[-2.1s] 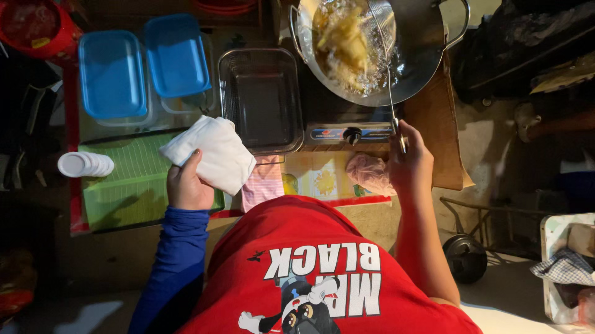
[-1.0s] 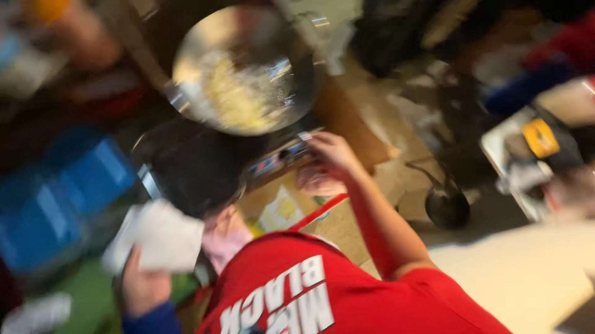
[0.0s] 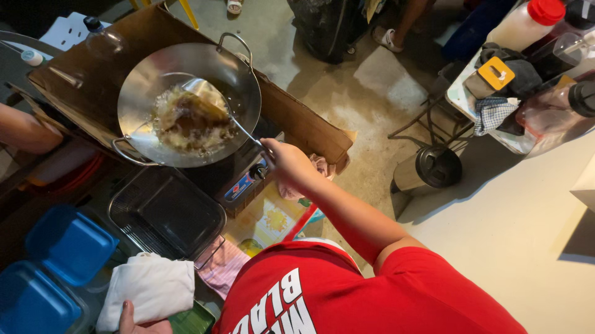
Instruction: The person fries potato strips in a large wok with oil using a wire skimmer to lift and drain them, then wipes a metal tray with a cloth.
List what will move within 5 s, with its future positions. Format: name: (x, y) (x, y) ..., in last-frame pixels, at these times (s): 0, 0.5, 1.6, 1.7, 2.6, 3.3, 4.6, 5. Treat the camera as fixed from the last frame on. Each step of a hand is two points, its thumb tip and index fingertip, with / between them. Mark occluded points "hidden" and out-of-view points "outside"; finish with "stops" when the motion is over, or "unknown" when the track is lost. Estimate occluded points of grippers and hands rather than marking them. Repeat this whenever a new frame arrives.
wire skimmer with long handle: (212, 104) (193, 99) (221, 76) (219, 79) (192, 132) (200, 116) (198, 123) (216, 91)
folded white cloth: (151, 289) (154, 288) (151, 293) (142, 299) (135, 307) stops
batch of potato strips: (191, 119) (189, 124) (183, 125) (183, 125) (166, 139) (179, 126) (185, 130) (179, 135)
left hand: (128, 302)/(130, 276) (133, 298)/(131, 276) (131, 310)/(135, 285) (122, 318)/(114, 300) (118, 322)/(111, 309) (120, 318)/(112, 308) (121, 318)/(114, 306) (120, 320)/(112, 311)
right hand: (263, 155)/(261, 143) (265, 165)/(260, 147) (275, 139)/(270, 120) (272, 138)/(269, 121) (261, 158)/(252, 159) (261, 164)/(257, 152) (265, 164)/(266, 153) (279, 140)/(275, 126)

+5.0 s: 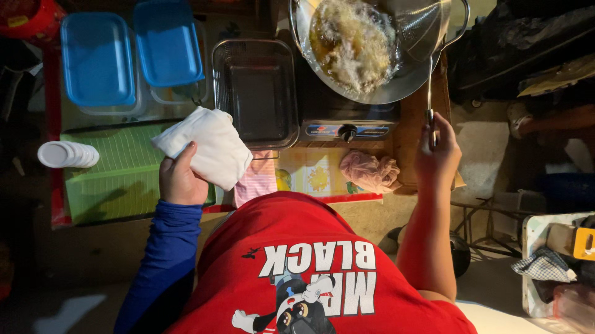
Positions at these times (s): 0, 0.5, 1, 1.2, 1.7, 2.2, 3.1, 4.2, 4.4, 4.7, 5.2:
wire skimmer with long handle: (426, 39) (390, 52) (365, 50) (381, 52) (366, 48) (381, 49) (387, 35) (386, 40) (389, 40) (375, 34) (353, 48)
batch of potato strips: (353, 46) (360, 41) (345, 30) (359, 36) (355, 33) (364, 38) (347, 43) (356, 40) (365, 35) (339, 42) (345, 42)
right hand: (426, 128)/(435, 114) (402, 121)/(398, 115) (391, 122)/(381, 114) (402, 121)/(390, 113) (400, 123)/(389, 114) (405, 124)/(394, 117) (404, 135)/(412, 121) (400, 127)/(397, 117) (395, 129)/(401, 114) (393, 136)/(401, 119) (379, 140)/(382, 125)

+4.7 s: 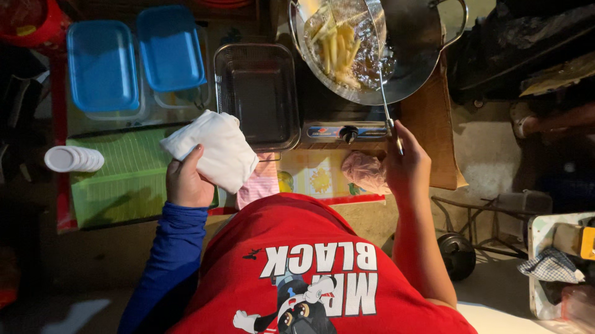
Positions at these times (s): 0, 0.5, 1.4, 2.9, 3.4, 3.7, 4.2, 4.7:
wire skimmer with long handle: (372, 39) (351, 53) (404, 37) outside outside outside (408, 26) (355, 56)
folded white cloth: (214, 150) (213, 151) (253, 171) (297, 163) stops
batch of potato strips: (337, 46) (343, 47) (349, 41) (349, 41) (349, 41) (349, 41) (349, 41) (321, 49)
left hand: (198, 148)/(196, 134) (199, 149)/(198, 136) (250, 171)/(254, 165) unknown
right hand: (392, 139)/(399, 122) (378, 143)/(381, 128) (407, 126)/(405, 118) (351, 120)/(359, 110) (356, 117)/(365, 109) (363, 101)/(372, 90) (403, 123)/(410, 111) (380, 136)/(375, 131)

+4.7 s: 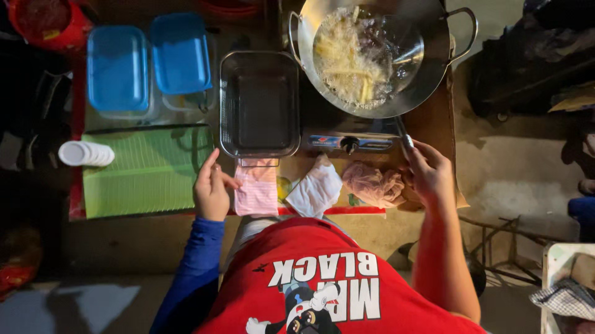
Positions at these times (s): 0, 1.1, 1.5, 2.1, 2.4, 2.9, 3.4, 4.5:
wire skimmer with long handle: (389, 65) (383, 46) (365, 57) (398, 62) (430, 51) (388, 67) (385, 57) (379, 65)
batch of potato strips: (350, 58) (354, 54) (355, 55) (355, 56) (357, 57) (355, 54) (363, 50) (367, 60)
left hand: (217, 166)/(219, 151) (216, 153)/(210, 140) (219, 150)/(215, 137) (217, 152)/(213, 139) (217, 153)/(213, 140) (217, 154)/(214, 142) (218, 153)/(215, 142) (258, 168)/(261, 162)
right hand: (412, 147)/(406, 142) (394, 143)/(402, 129) (381, 149)/(387, 134) (404, 151)/(412, 139) (427, 142)/(436, 129) (402, 138)/(397, 130) (401, 141)/(402, 130) (390, 166)/(397, 143)

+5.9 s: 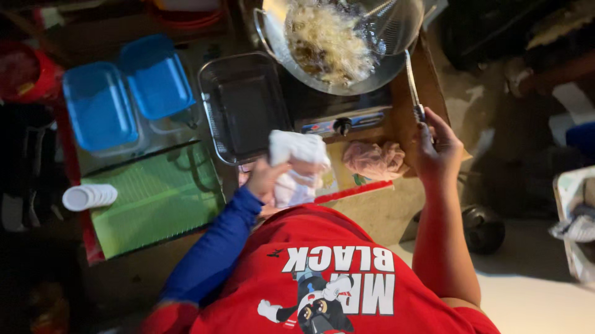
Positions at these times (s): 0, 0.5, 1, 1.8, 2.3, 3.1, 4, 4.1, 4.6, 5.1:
wire skimmer with long handle: (396, 30) (395, 11) (329, 28) (355, 40) (411, 17) (338, 50) (346, 43) stops
folded white cloth: (297, 165) (212, 139) (238, 50) (223, 75) (207, 140) (204, 156) stops
batch of potato strips: (327, 45) (327, 45) (305, 41) (322, 44) (334, 47) (307, 47) (316, 38) stops
left hand: (288, 167)/(290, 158) (196, 132)/(196, 120) (233, 41)/(231, 39) (210, 68)/(211, 62) (182, 135)/(183, 124) (180, 153)/(180, 139) stops
right hand: (422, 125)/(426, 110) (410, 95)/(416, 82) (387, 123)/(390, 106) (400, 130)/(405, 116) (420, 113)/(424, 98) (375, 124)/(366, 117) (373, 131)/(367, 120) stops

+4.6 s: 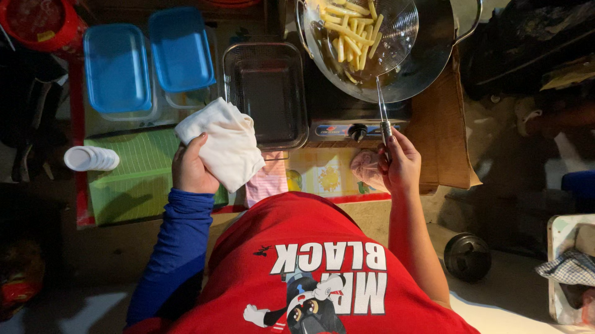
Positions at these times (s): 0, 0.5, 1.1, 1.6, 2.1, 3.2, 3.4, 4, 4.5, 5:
wire skimmer with long handle: (382, 45) (382, 45) (383, 44) (379, 44) (392, 42) (351, 47) (352, 45) (419, 33) (419, 38) (365, 51)
batch of potato strips: (351, 34) (351, 33) (352, 32) (349, 33) (370, 37) (346, 45) (347, 47) (357, 43) (357, 43) (334, 41)
right hand: (392, 138)/(388, 125) (391, 137)/(387, 126) (392, 137)/(388, 126) (392, 136)/(388, 125) (403, 135)/(407, 122) (386, 146)/(390, 129) (389, 146)/(394, 130) (430, 129)/(439, 114) (418, 127)/(421, 116) (390, 128)/(381, 120)

